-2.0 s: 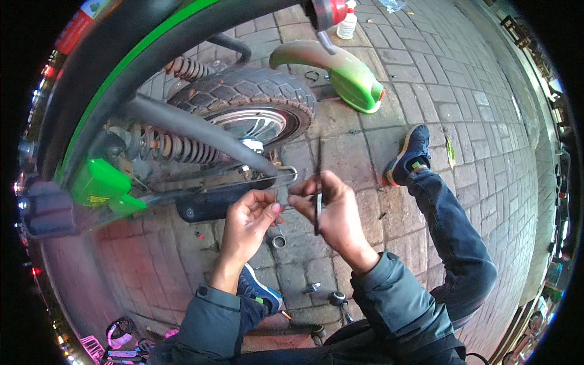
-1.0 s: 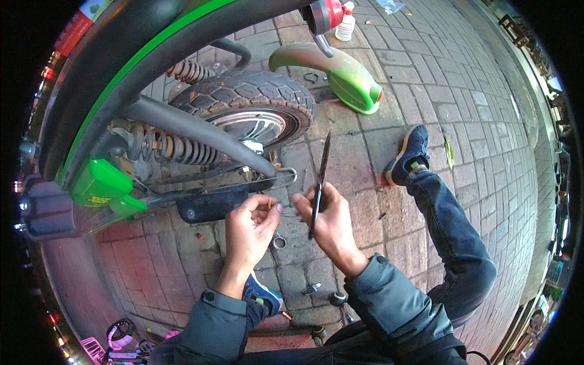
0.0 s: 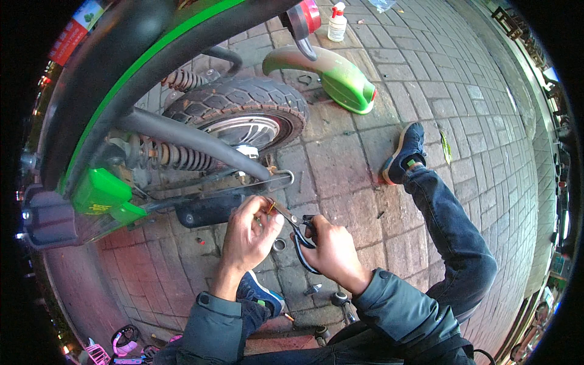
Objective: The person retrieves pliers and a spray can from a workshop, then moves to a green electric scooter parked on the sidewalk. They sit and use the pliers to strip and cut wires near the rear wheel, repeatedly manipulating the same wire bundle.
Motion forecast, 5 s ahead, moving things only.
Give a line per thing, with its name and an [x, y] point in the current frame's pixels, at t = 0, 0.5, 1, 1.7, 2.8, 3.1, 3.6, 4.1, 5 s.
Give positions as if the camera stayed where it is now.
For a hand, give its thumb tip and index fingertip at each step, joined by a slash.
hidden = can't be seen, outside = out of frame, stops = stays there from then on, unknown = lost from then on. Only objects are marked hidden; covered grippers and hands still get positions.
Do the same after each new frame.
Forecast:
black-handled scissors: [296, 224] [293, 226] [296, 225] [296, 179] [304, 224] [291, 229] [294, 227] stops
left hand: [282, 214]/[278, 211] [292, 219]/[280, 216] [295, 219]/[273, 222] [270, 208]/[267, 207] [267, 205]/[264, 204] [265, 208]/[263, 208] [277, 213]/[273, 211] [289, 219]/[279, 215] [295, 220]/[270, 226]
right hand: [297, 242]/[313, 233] [297, 244]/[308, 233] [293, 241]/[308, 238] [272, 204]/[281, 188] [297, 237]/[315, 230] [289, 247]/[304, 241] [296, 246]/[311, 238] [298, 244]/[309, 236] [290, 242]/[311, 242]

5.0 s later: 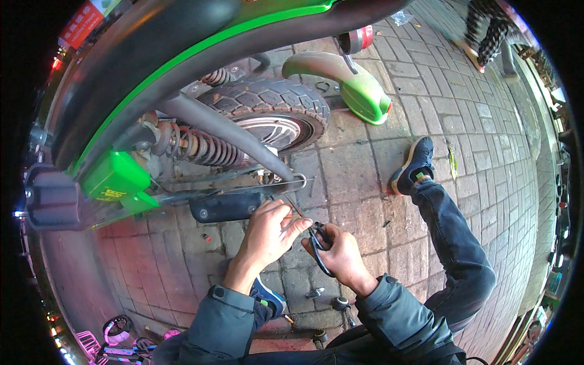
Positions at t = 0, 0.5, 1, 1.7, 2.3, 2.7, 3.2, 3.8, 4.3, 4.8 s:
black-handled scissors: [310, 228] [362, 208] [315, 227] [313, 228] [312, 229] [371, 203] [322, 190] [321, 187] [333, 210] [312, 226]
left hand: [311, 222]/[285, 226] [310, 221]/[281, 224] [309, 224]/[278, 226] [307, 221]/[280, 227] [308, 220]/[282, 226] [312, 222]/[290, 221] [289, 207]/[285, 209] [284, 205]/[281, 206] stops
right hand: [303, 243]/[323, 245] [343, 211]/[350, 217] [310, 243]/[334, 242] [310, 243]/[331, 244] [306, 245]/[323, 250] [355, 204]/[356, 219] [296, 210]/[310, 201] [294, 202]/[308, 197] [317, 216]/[334, 217] [310, 239]/[329, 237]

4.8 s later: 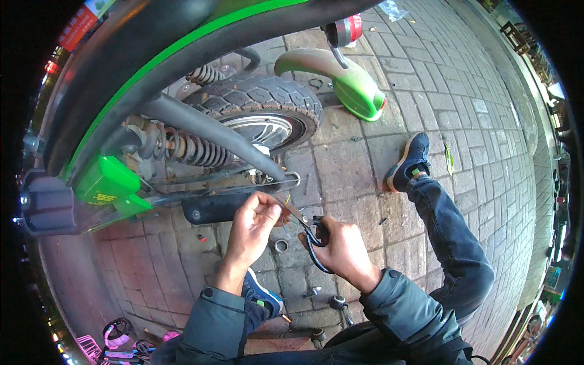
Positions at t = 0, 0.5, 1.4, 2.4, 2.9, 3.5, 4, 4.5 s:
black-handled scissors: [306, 225] [310, 225] [313, 221] [306, 227] [308, 230] [331, 191] [320, 185] [308, 228]
left hand: [277, 206]/[275, 203] [287, 208]/[284, 208] [298, 228]/[296, 225] [302, 220]/[275, 229] [301, 219]/[275, 230] [287, 211]/[283, 208] [288, 215]/[285, 213] [283, 204]/[281, 201]
right hand: [304, 239]/[324, 237] [312, 240]/[325, 234] [315, 227]/[324, 215] [298, 241]/[311, 238] [299, 229]/[315, 234] [300, 211]/[316, 202] [293, 199]/[304, 197] [303, 240]/[322, 239]

